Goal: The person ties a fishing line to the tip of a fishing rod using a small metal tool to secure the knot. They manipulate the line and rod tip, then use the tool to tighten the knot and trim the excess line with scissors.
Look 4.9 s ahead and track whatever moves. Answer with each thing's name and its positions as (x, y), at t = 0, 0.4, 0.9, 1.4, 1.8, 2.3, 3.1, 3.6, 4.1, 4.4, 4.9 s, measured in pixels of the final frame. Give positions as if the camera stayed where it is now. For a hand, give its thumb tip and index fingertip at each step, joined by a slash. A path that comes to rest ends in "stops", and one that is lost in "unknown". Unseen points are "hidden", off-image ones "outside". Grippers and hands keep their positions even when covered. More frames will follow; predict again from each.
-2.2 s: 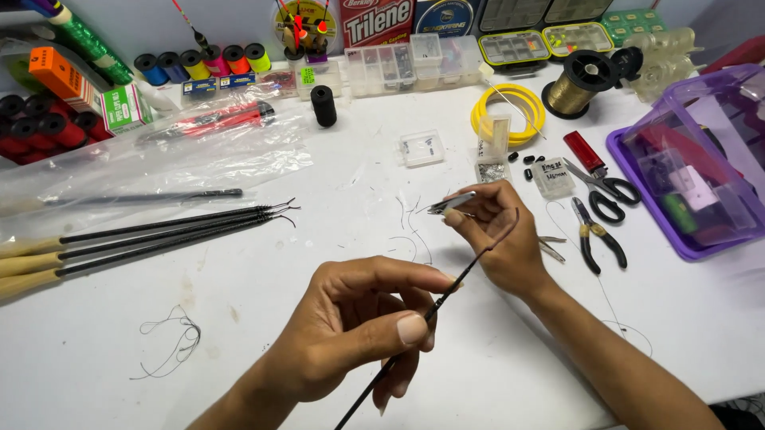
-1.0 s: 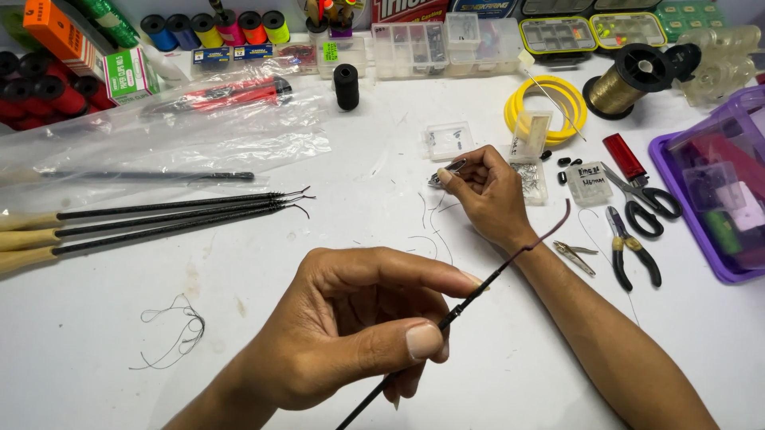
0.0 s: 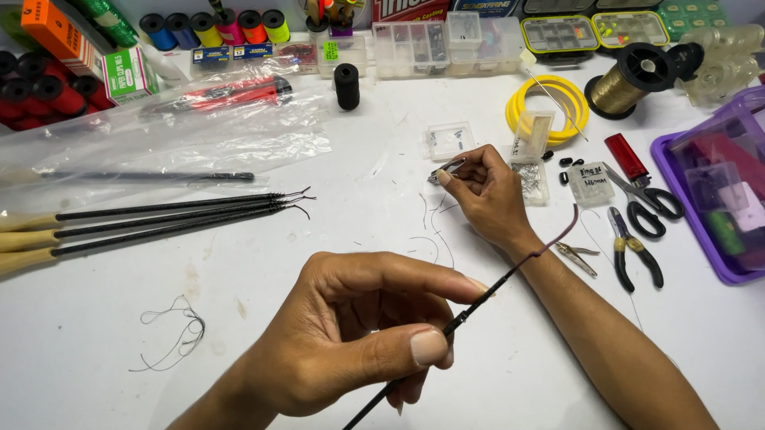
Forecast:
thin black fishing rod with cord tip: (452, 326) (450, 327) (452, 327) (455, 328) (453, 326) (443, 316) (444, 316) (447, 315) (469, 331) (505, 367) (521, 400)
silver nail clipper: (446, 171) (445, 172) (447, 173) (448, 173) (450, 169) (474, 130) (471, 133) (472, 133) (531, 158) (697, 290) (654, 380)
left hand: (439, 343)/(479, 291) (437, 345)/(479, 290) (438, 345)/(479, 291) (442, 346)/(483, 292) (439, 342)/(480, 289) (430, 331)/(470, 280) (433, 332)/(472, 278) (435, 334)/(473, 280) (468, 338)/(503, 288) (498, 376)/(537, 334) (515, 405)/(557, 362)
right hand: (440, 177)/(455, 167) (440, 182)/(453, 170) (444, 177)/(455, 169) (444, 176)/(455, 168) (447, 170)/(459, 165) (472, 130)/(488, 129) (468, 135)/(482, 132) (467, 134)/(483, 131) (531, 167)/(554, 159) (712, 320)/(757, 299) (693, 422)/(713, 382)

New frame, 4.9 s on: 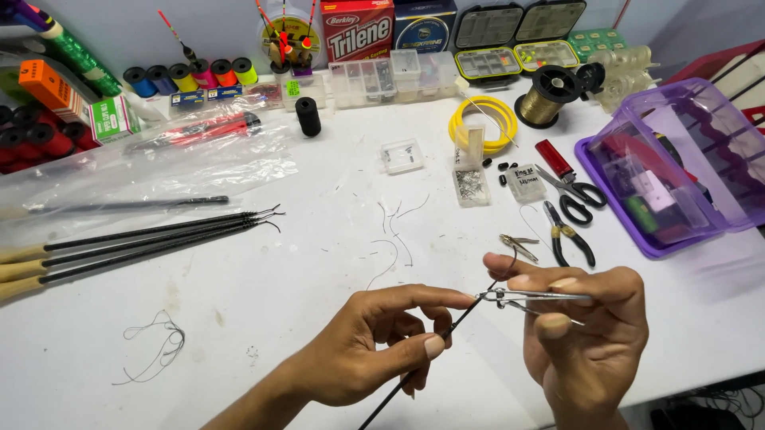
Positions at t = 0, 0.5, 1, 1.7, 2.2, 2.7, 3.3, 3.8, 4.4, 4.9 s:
thin black fishing rod with cord tip: (445, 336) (447, 345) (448, 357) (445, 355) (450, 339) (463, 324) stops
silver nail clipper: (532, 299) (538, 290) (544, 290) (609, 312) (556, 327) stops
left hand: (439, 340)/(471, 303) (445, 350)/(474, 311) (456, 329)/(491, 323) (487, 311)/(498, 305) stops
right hand: (556, 322)/(571, 294) (557, 309)/(575, 283) (564, 312)/(582, 284) (623, 339)/(651, 310) (562, 350)/(608, 334) (553, 343)/(602, 331) (551, 340)/(600, 328) (554, 340)/(596, 328) (553, 343)/(598, 329) (558, 345)/(601, 331)

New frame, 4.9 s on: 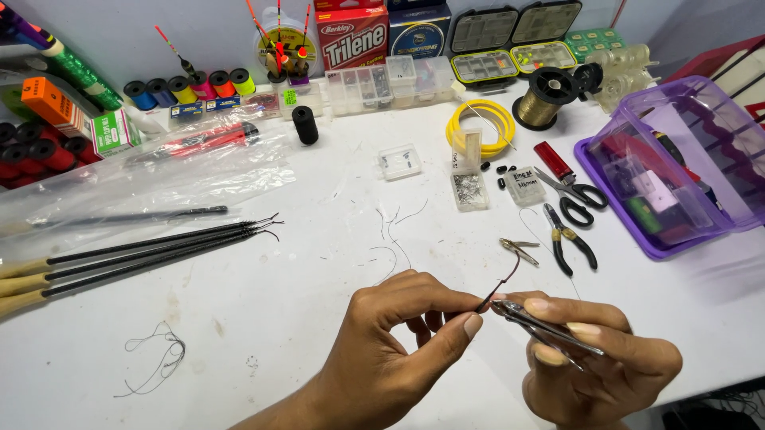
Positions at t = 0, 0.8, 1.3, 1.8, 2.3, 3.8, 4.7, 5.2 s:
thin black fishing rod with cord tip: (457, 330) (458, 330) (459, 330) (458, 331) (456, 331) (456, 330) (436, 346) (423, 337)
silver nail clipper: (545, 327) (546, 330) (546, 329) (545, 330) (546, 331) (545, 331) (566, 315) (549, 266)
left hand: (476, 320)/(487, 311) (476, 320)/(488, 311) (476, 320)/(486, 311) (476, 321)/(486, 313) (475, 321)/(486, 312) (475, 321)/(486, 312) (468, 309)/(481, 310) (461, 294)/(472, 296)
right hand: (552, 349)/(595, 335) (550, 347)/(594, 335) (550, 351)/(597, 339) (550, 350)/(598, 341) (545, 349)/(596, 340) (545, 349)/(599, 345) (566, 351)/(614, 319) (574, 260)/(543, 259)

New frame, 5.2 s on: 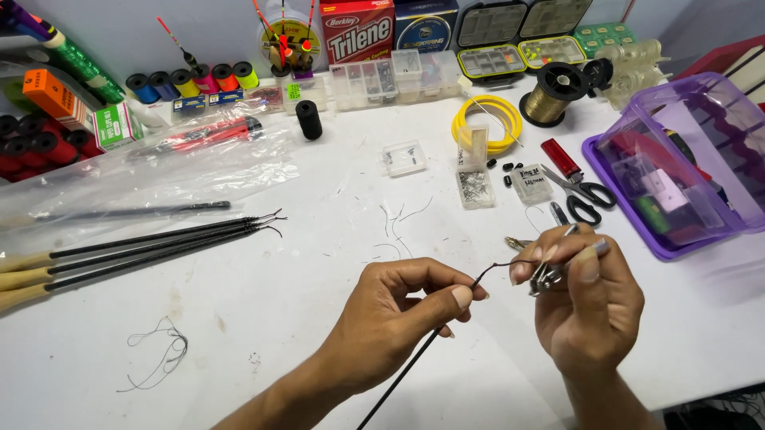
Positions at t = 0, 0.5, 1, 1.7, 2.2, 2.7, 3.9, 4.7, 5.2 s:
thin black fishing rod with cord tip: (430, 338) (418, 327) (413, 331) (417, 331) (416, 331) (416, 332) (406, 321) (353, 339) (331, 343)
silver nail clipper: (559, 268) hidden (443, 212) (457, 202) (456, 201) (456, 202) (461, 232) (438, 267) (438, 281)
left hand: (469, 295)/(480, 297) (457, 281)/(471, 283) (455, 283)/(464, 284) (457, 286)/(467, 287) (457, 285)/(467, 286) (457, 286)/(467, 287) (443, 272)/(460, 268) (402, 249)/(421, 241) (383, 249)/(402, 238)
right hand: (586, 263)/(553, 261) (500, 260)/(518, 207) (480, 292)/(497, 228) (475, 287)/(493, 232) (474, 286)/(492, 231) (476, 288)/(490, 232) (492, 225)/(471, 225) (435, 257)/(451, 245) (466, 220)/(472, 225)

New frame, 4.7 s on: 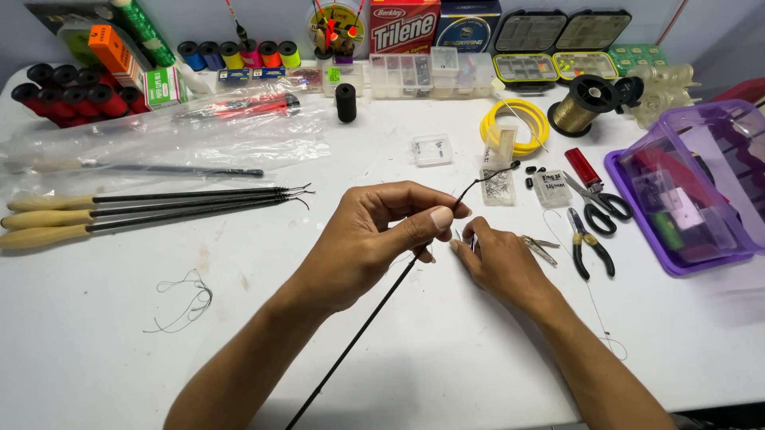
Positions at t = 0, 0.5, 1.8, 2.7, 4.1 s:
thin black fishing rod with cord tip: (390, 293) (372, 292) (350, 289) (350, 276) (373, 282)
pliers with black and yellow handles: (586, 240) (586, 240) (586, 240) (587, 239) (607, 237)
left hand: (445, 215)/(461, 213) (429, 212)/(444, 207) (400, 209)/(414, 194) (392, 205)/(404, 189) (420, 214)/(431, 200)
right hand: (454, 245)/(470, 237) (489, 212)/(494, 218) (677, 154)/(659, 182) (583, 263)/(596, 237) (719, 140)/(708, 152)

